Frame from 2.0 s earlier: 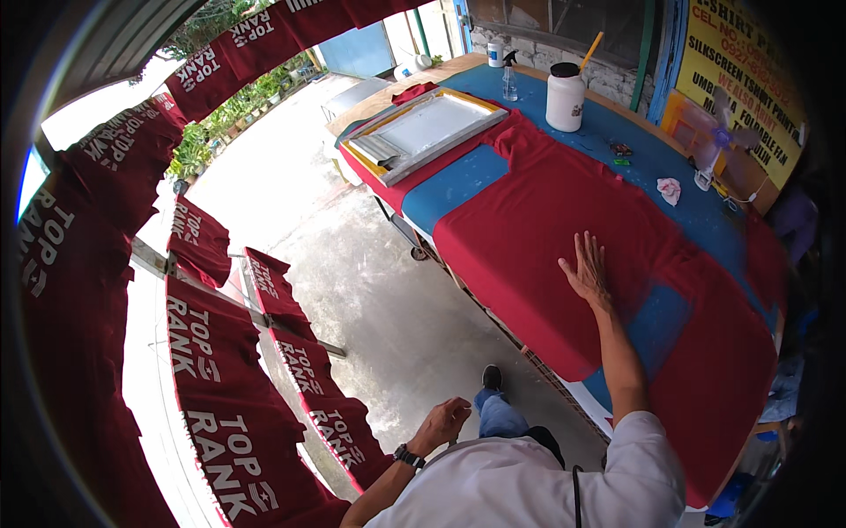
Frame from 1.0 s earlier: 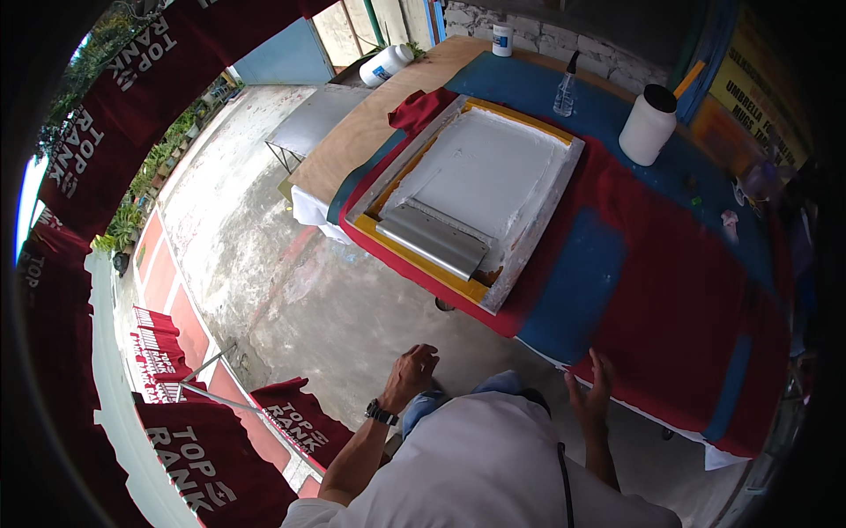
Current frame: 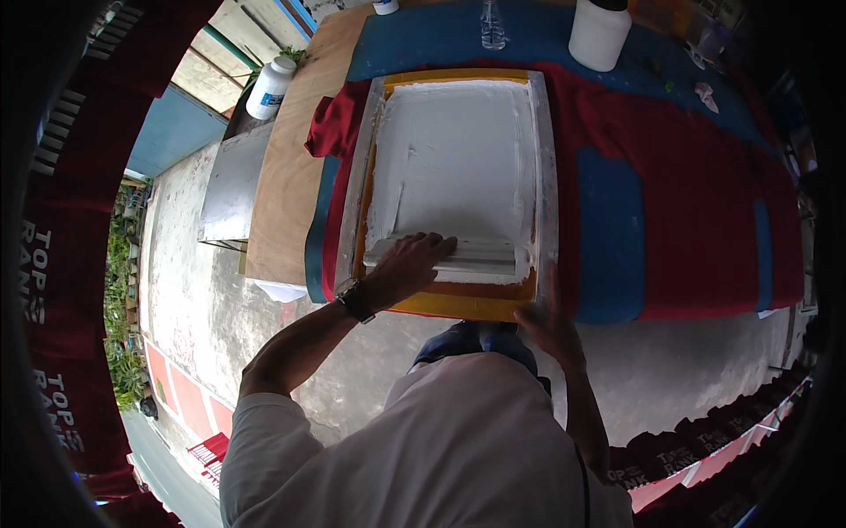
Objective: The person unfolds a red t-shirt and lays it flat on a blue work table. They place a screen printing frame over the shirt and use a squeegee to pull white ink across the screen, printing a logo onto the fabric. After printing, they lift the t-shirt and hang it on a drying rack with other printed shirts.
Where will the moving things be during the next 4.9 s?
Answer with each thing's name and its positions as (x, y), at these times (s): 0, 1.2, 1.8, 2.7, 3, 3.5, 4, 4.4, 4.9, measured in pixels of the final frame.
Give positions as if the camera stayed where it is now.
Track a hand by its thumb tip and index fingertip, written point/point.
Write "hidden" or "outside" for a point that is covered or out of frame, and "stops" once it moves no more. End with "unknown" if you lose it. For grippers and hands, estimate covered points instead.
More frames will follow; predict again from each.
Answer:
metal squeegee: (442, 253) (454, 189) (450, 91) (442, 255) (441, 168) (472, 80) (467, 190) (433, 249) (436, 281)
left hand: (431, 272)/(456, 242) (447, 185)/(464, 163) (428, 89)/(449, 76) (425, 254)/(451, 227) (427, 169)/(451, 143) (463, 80)/(480, 67) (455, 180)/(486, 171) (416, 248)/(453, 237) (427, 287)/(457, 265)

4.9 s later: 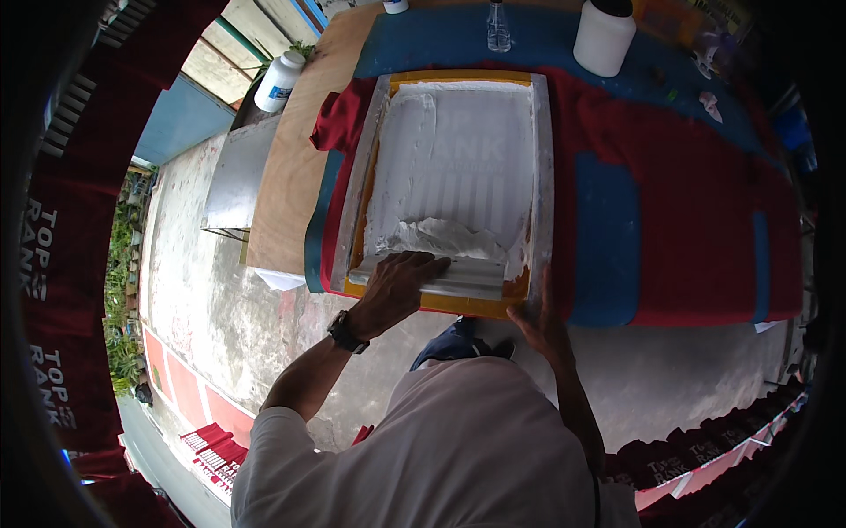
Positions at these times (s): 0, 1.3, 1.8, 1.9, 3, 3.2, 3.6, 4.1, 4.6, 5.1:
screen printing frame with yellow tape: (452, 189) (450, 172) (448, 176) (447, 179) (452, 173) (452, 177) (453, 193) (455, 174) (454, 169) (453, 167)
metal squeegee: (428, 275) (437, 82) (424, 222) (422, 239) (446, 175) (439, 238) (432, 237) (447, 261) (453, 108) (450, 78)
left hand: (417, 278)/(447, 257) (427, 89)/(447, 77) (413, 235)/(439, 212) (410, 249)/(439, 226) (439, 183)/(462, 170) (433, 247)/(457, 230) (415, 242)/(450, 223) (439, 270)/(462, 249) (448, 118)/(465, 105) (444, 80)/(466, 71)

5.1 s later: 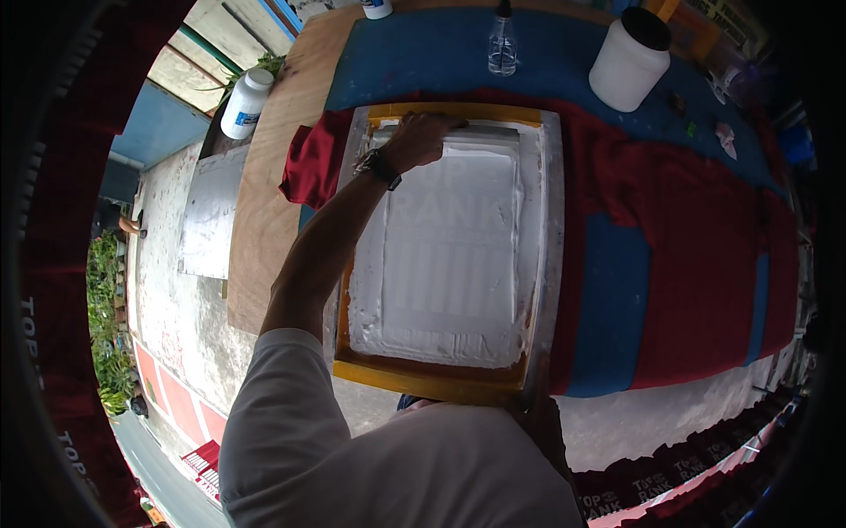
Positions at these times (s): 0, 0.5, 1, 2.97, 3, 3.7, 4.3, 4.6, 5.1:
screen printing frame with yellow tape: (447, 246) (445, 263) (447, 287) (465, 270) (468, 269) (699, 398) (732, 330) (732, 308) (735, 311)
metal squeegee: (446, 136) (438, 260) (430, 369) (686, 363) stops
left hand: (437, 135)/(465, 122) (430, 261)/(459, 246) (425, 376)/(449, 361) (288, 315)/(301, 302) (288, 318)/(301, 304) (581, 460)/(559, 435) (654, 389)/(664, 378) (677, 372)/(656, 373) (683, 376)/(664, 378)
right hand: (504, 401)/(540, 363) (506, 404)/(544, 364) (507, 409)/(548, 368) (569, 350)/(553, 355) (574, 352)/(558, 353) (714, 445)/(701, 438) (751, 384)/(741, 379) (750, 363)/(742, 359) (747, 363)/(741, 357)

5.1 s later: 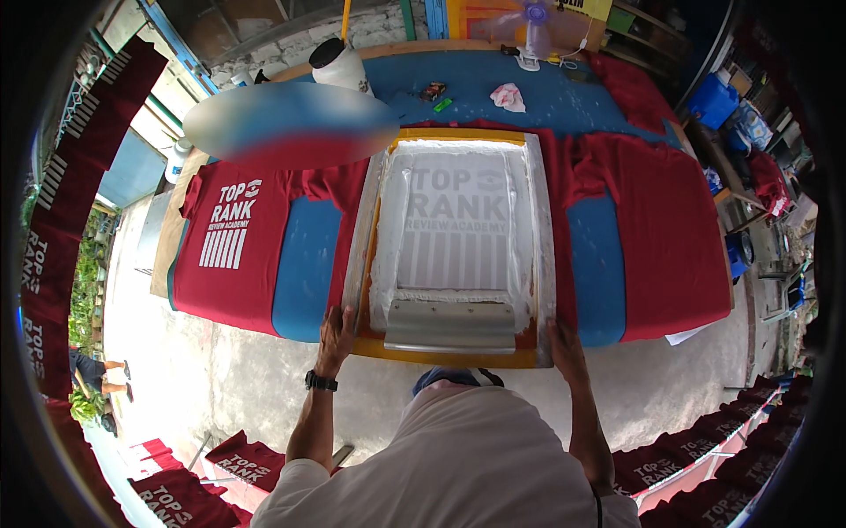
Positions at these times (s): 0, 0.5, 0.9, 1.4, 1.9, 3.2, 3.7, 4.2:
metal squeegee: (451, 326) (451, 326) (447, 317) (447, 300) (449, 341) (452, 269) (446, 168) (445, 191)
left hand: (348, 307)/(345, 316) (404, 342)/(389, 307) (444, 343)/(470, 317) (449, 320)/(480, 298) (452, 351)/(479, 332) (455, 263)/(478, 242) (443, 160)/(465, 146) (437, 195)/(458, 178)
right hand: (552, 322)/(550, 318) (537, 342)/(559, 316) (521, 359)/(560, 311) (520, 358)/(564, 312) (522, 361)/(563, 314) (525, 352)/(562, 310) stops

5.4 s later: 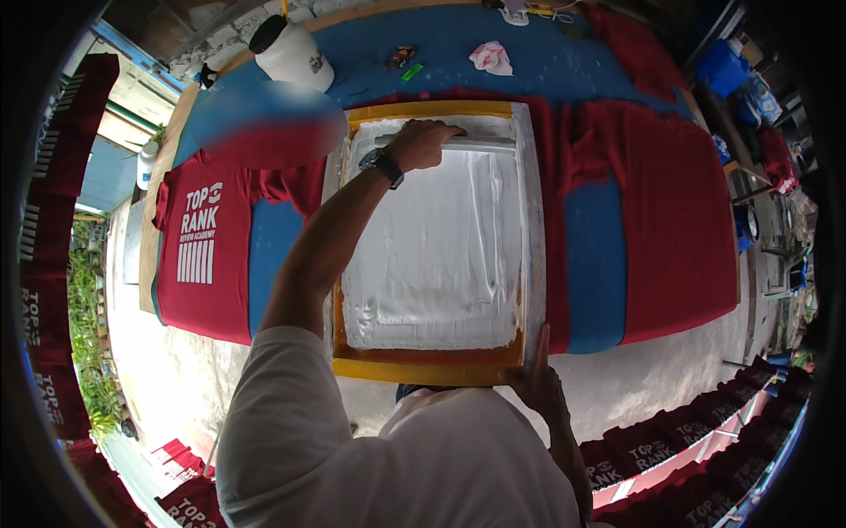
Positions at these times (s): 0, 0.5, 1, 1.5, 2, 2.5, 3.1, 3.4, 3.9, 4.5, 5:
screen printing frame with yellow tape: (436, 240) (431, 256) (432, 273) (434, 256) (435, 241) (432, 240) (431, 262) (430, 272) (427, 274) (441, 240) (452, 246)
metal squeegee: (444, 141) (425, 340) (426, 366) (435, 325) (432, 159) (427, 143) (429, 335) (430, 360) (428, 368) (638, 309) (638, 309)
left hand: (435, 149)/(463, 137) (415, 341)/(446, 327) (411, 372)/(443, 351) (429, 334)/(452, 312) (421, 166)/(446, 147) (415, 147)/(442, 130) (424, 336)/(447, 319) (424, 369)/(448, 349) (428, 389)/(445, 358) (319, 322)/(316, 325) (287, 310)/(300, 308)
right hand: (501, 376)/(550, 327) (503, 381)/(551, 333) (504, 385)/(552, 338) (506, 382)/(552, 333) (504, 377)/(552, 328) (498, 378)/(549, 331) (504, 379)/(550, 334) (506, 381)/(554, 336) (507, 390)/(550, 335) (521, 348)/(519, 335) (566, 325)/(560, 314)

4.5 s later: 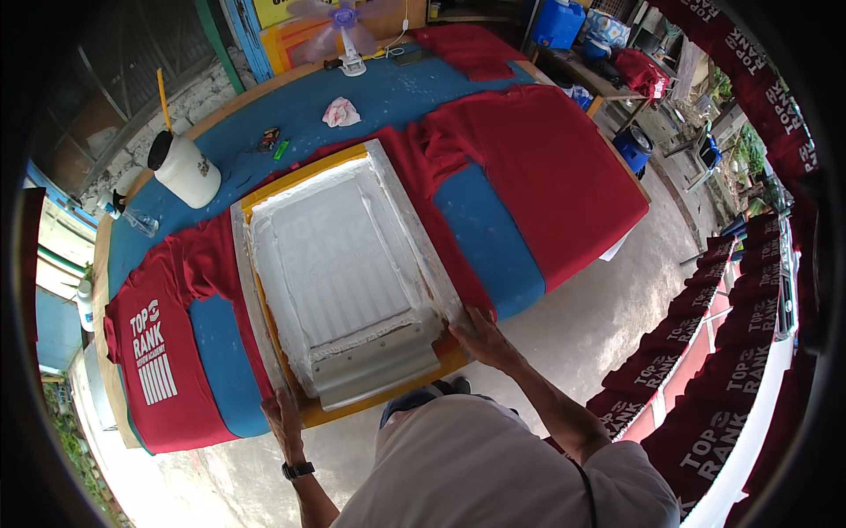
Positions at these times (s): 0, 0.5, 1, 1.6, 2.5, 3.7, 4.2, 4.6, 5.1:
screen printing frame with yellow tape: (346, 277) (348, 271) (482, 208) (629, 205) (599, 164) (609, 161) (624, 147) (625, 154) (620, 162)
metal squeegee: (375, 366) (375, 366) (375, 366) (375, 366) (375, 366) (375, 366) (578, 234) (568, 211) (598, 239)
left hand: (278, 389)/(279, 397) (242, 379)/(255, 381) (356, 350)/(351, 354) (590, 289)/(573, 283) (586, 236)/(565, 251) (601, 225)/(580, 228) (647, 218)/(644, 193) (643, 187)/(640, 173) (659, 211)/(658, 195)
right hand: (459, 337)/(448, 325) (471, 290)/(466, 285) (602, 245)/(585, 247) (690, 236)/(679, 242) (659, 190)/(651, 196) (656, 194)/(648, 190) (661, 209)/(657, 181) stops

